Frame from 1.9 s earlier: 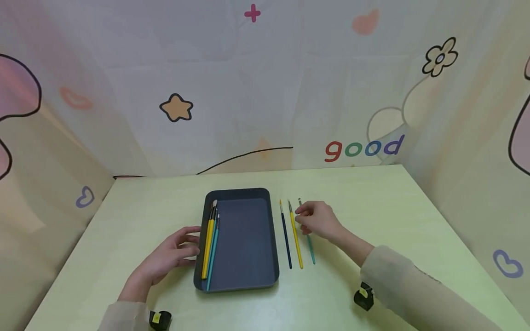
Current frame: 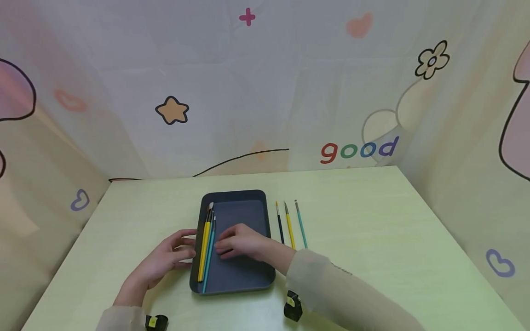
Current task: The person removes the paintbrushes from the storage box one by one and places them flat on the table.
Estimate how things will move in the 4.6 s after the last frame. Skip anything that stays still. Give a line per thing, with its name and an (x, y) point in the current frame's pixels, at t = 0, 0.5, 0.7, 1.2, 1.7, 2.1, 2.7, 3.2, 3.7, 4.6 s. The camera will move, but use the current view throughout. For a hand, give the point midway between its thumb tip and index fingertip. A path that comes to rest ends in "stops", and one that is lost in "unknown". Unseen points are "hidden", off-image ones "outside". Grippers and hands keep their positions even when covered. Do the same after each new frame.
thick yellow paintbrush with white bristles: (206, 240) (206, 240) (206, 240) (204, 238) (203, 238) (202, 239) (201, 238) (207, 236) (220, 237) (267, 233)
right hand: (222, 238) (216, 237) (214, 237) (211, 235) (210, 233) (209, 233) (207, 233) (214, 232) (226, 231) (268, 226)

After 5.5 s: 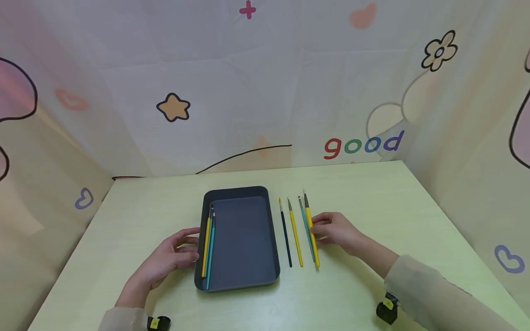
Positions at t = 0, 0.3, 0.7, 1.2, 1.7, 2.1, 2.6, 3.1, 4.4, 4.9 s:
right hand: (308, 221) (315, 220) (318, 223) (318, 223) (320, 220) (308, 214) (267, 218) (242, 228) (218, 231) (216, 236)

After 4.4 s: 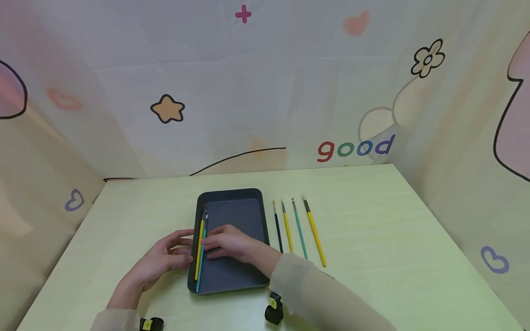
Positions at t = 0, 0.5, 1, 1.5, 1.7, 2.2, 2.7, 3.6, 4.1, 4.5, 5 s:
long teal paintbrush: (201, 252) (201, 251) (200, 251) (202, 250) (203, 250) (210, 247) (222, 244) (249, 239) (272, 241) (294, 240) (315, 234)
right hand: (211, 233) (209, 239) (207, 240) (208, 239) (209, 238) (214, 234) (226, 231) (251, 225) (272, 227) (292, 227) (311, 220)

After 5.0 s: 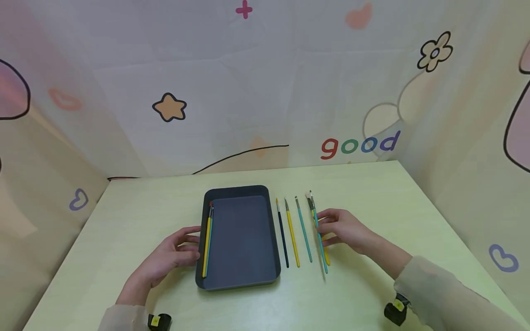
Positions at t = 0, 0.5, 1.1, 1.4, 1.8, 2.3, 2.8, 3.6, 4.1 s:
long teal paintbrush: (319, 232) (331, 225) stops
right hand: (314, 218) (326, 213) (325, 216) (326, 217) (327, 217) (324, 218) (317, 209) (274, 212) (250, 221)

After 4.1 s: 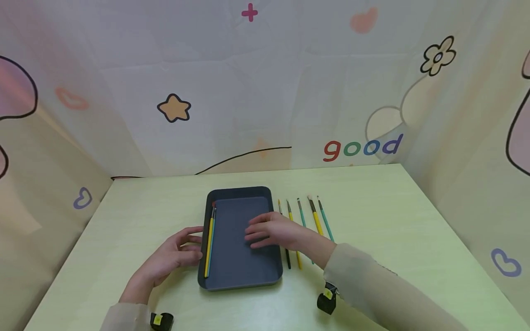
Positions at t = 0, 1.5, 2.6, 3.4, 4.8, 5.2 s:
yellow paintbrush with reddish-brown bristles: (210, 239) (208, 241) (208, 242) (209, 242) (247, 235) (272, 231)
right hand: (253, 222) (216, 236) (214, 239) (214, 238) (250, 229) (273, 224)

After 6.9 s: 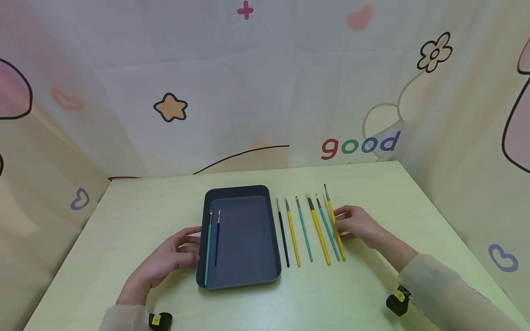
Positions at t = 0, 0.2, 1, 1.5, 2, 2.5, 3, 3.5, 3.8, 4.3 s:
right hand: (331, 216) (333, 217) (338, 220) (336, 219) (336, 222) (338, 221) (338, 221) (336, 221) (334, 214) (306, 207)

